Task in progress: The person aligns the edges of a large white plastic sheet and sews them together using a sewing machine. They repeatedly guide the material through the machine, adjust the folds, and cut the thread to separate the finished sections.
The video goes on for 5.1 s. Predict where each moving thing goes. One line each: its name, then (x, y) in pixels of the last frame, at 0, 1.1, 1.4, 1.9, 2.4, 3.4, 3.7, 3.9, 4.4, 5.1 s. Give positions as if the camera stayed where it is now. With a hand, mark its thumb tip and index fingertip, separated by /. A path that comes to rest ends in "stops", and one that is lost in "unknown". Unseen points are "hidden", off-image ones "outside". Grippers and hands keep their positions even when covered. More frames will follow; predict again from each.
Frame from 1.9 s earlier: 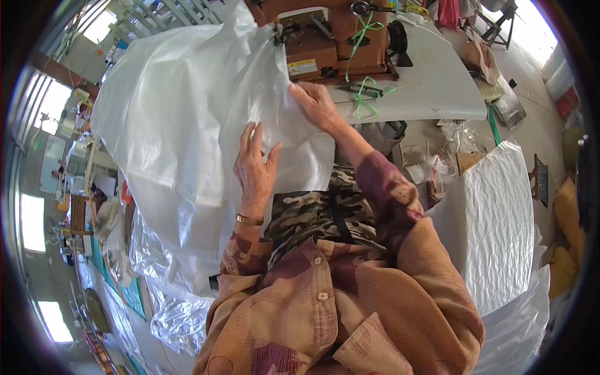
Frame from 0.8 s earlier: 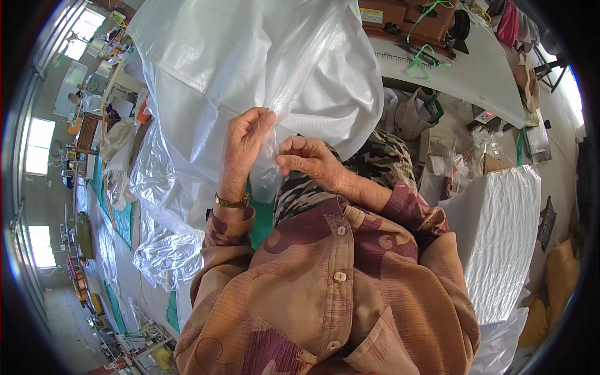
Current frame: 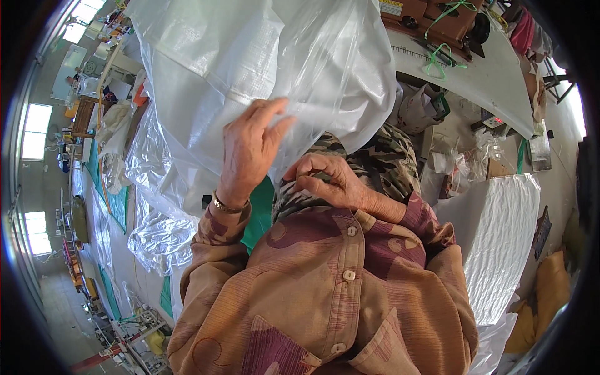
large white plastic sheet: (258, 75) (256, 92) (246, 102) (240, 105) (241, 108) (249, 93) (257, 108) (259, 114) (258, 119) (251, 102)
left hand: (296, 120)/(285, 102) (313, 165)/(314, 164) (309, 184)/(309, 180) (293, 191)/(298, 183) (286, 189)/(289, 185) (296, 180)/(296, 177) (310, 185)/(311, 188) (312, 191)/(315, 196) (302, 218)/(289, 195) (299, 206)/(300, 198)
right hand: (300, 184)/(299, 183) (325, 190)/(325, 181) (315, 210)/(317, 206) (302, 214)/(311, 213) (300, 215)/(301, 207) (305, 145)/(300, 144) (321, 142)/(320, 148) (311, 157)/(313, 168) (300, 163)/(296, 173) (323, 118)/(315, 110)

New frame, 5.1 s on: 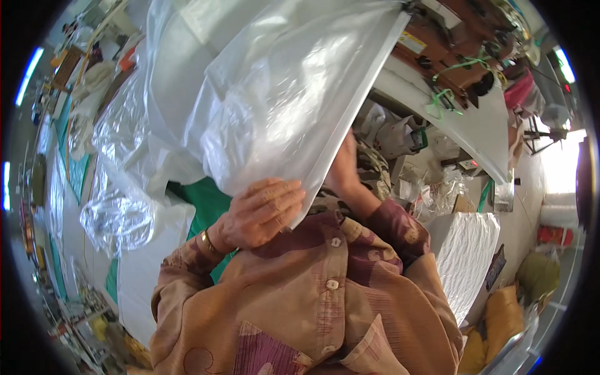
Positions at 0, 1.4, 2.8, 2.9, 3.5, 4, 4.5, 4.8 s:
large white plastic sheet: (262, 94) (268, 31) outside outside outside outside outside outside
left hand: (291, 212)/(295, 205) (311, 190)/(316, 191) (383, 56)/(387, 53) (384, 52)/(389, 49) (395, 31)/(397, 28) (396, 31)/(393, 26) (405, 37)/(403, 28) (383, 38)/(390, 12)
right hand: (326, 130)/(318, 119) (390, 37)/(398, 50) (390, 37)/(383, 52) (392, 36)/(383, 52) (402, 36)/(406, 25) stops

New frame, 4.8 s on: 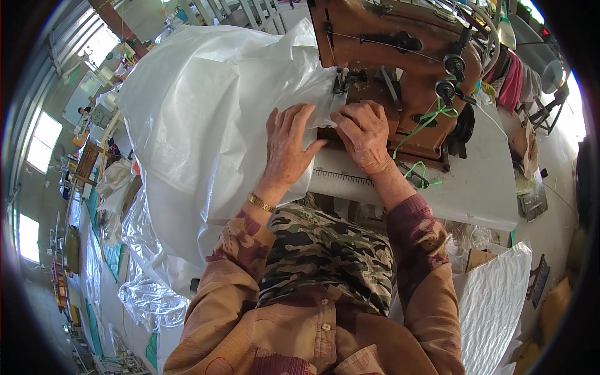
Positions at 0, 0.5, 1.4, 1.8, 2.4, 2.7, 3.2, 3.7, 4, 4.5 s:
left hand: (321, 138)/(315, 106) (329, 127)/(328, 124) (324, 112)/(327, 110) (330, 111)/(330, 105) (335, 100)/(329, 97) (333, 100)/(329, 97) (314, 111)/(324, 103) (318, 104)/(328, 97) (319, 101)/(329, 95) (323, 97)/(331, 90)
right hand: (336, 127)/(335, 116) (339, 123)/(341, 117) (342, 116)/(342, 109) (346, 111)/(345, 105) (346, 107)/(347, 98) (345, 111)/(346, 102) (344, 114)/(345, 103) (339, 115)/(347, 99) (338, 119)/(349, 97) (335, 118)/(350, 96)

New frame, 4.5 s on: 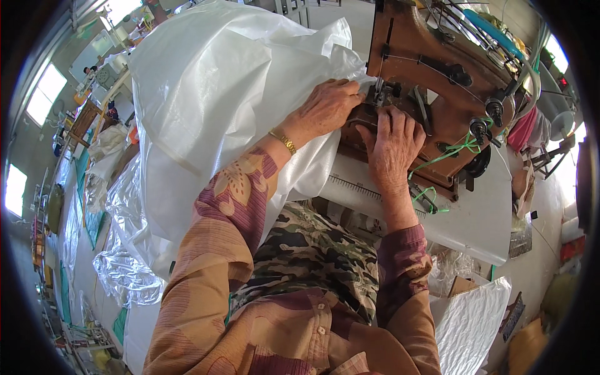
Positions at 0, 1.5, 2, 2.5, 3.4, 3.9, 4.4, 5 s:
large white plastic sheet: (220, 98) (186, 139) (211, 142) (220, 135) (234, 141) (223, 113) (222, 120) (218, 134)
left hand: (352, 102)/(362, 97) (259, 109)/(248, 100) (274, 114)/(259, 99) (271, 112)/(257, 98) (262, 85)/(256, 82) (369, 77)/(367, 72) (361, 79)/(357, 71) (315, 114)/(312, 84)
right hand: (361, 126)/(381, 109) (350, 28)/(362, 3) outside outside (357, 181)/(364, 176) (369, 189)/(381, 201) (368, 188)/(380, 200) (369, 185)/(380, 195)

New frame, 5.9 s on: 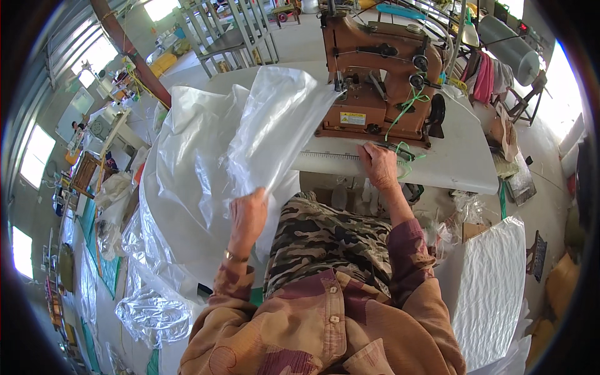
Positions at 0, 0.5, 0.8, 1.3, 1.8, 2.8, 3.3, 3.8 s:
large white plastic sheet: (216, 159) (248, 155) (245, 148) (239, 147) (239, 140) (276, 132) (302, 128) (241, 154)
left hand: (269, 197)/(267, 193) (335, 237)/(317, 231) (291, 138)/(287, 124) (287, 137)/(281, 131) (283, 134)/(277, 129) unknown
right hand: (359, 148)/(368, 153) (354, 150)/(362, 155) (351, 149)/(358, 153) (349, 151)/(359, 158) (345, 153)/(358, 161) (315, 161)/(312, 158) (323, 160)/(329, 153) (334, 160)/(351, 155)

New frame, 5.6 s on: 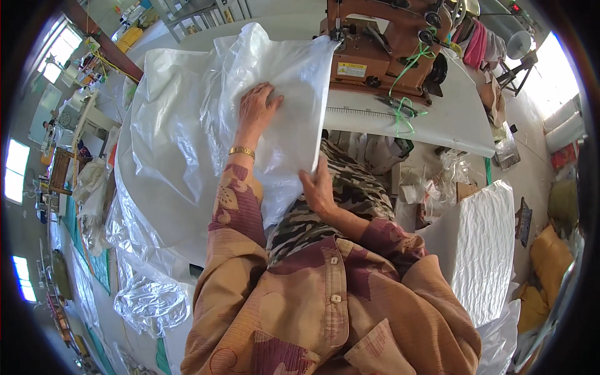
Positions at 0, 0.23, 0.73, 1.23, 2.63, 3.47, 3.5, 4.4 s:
large white plastic sheet: (211, 127) (209, 127) (208, 139) (210, 156) (210, 143) (217, 107) (215, 110) (213, 132)
left hand: (279, 97)/(270, 86) (277, 98)/(268, 89) (316, 149)/(314, 148) (319, 155)/(317, 149) (335, 152)/(338, 142) (331, 74)/(331, 68) (331, 73)/(330, 66) (247, 95)/(237, 84)
right hand: (300, 167)/(308, 158) (313, 171)/(306, 178) (312, 184)/(316, 188) (307, 197)/(314, 199) (341, 74)/(336, 61) (340, 80)/(336, 59) (339, 80)/(336, 58) (280, 178)/(291, 173)

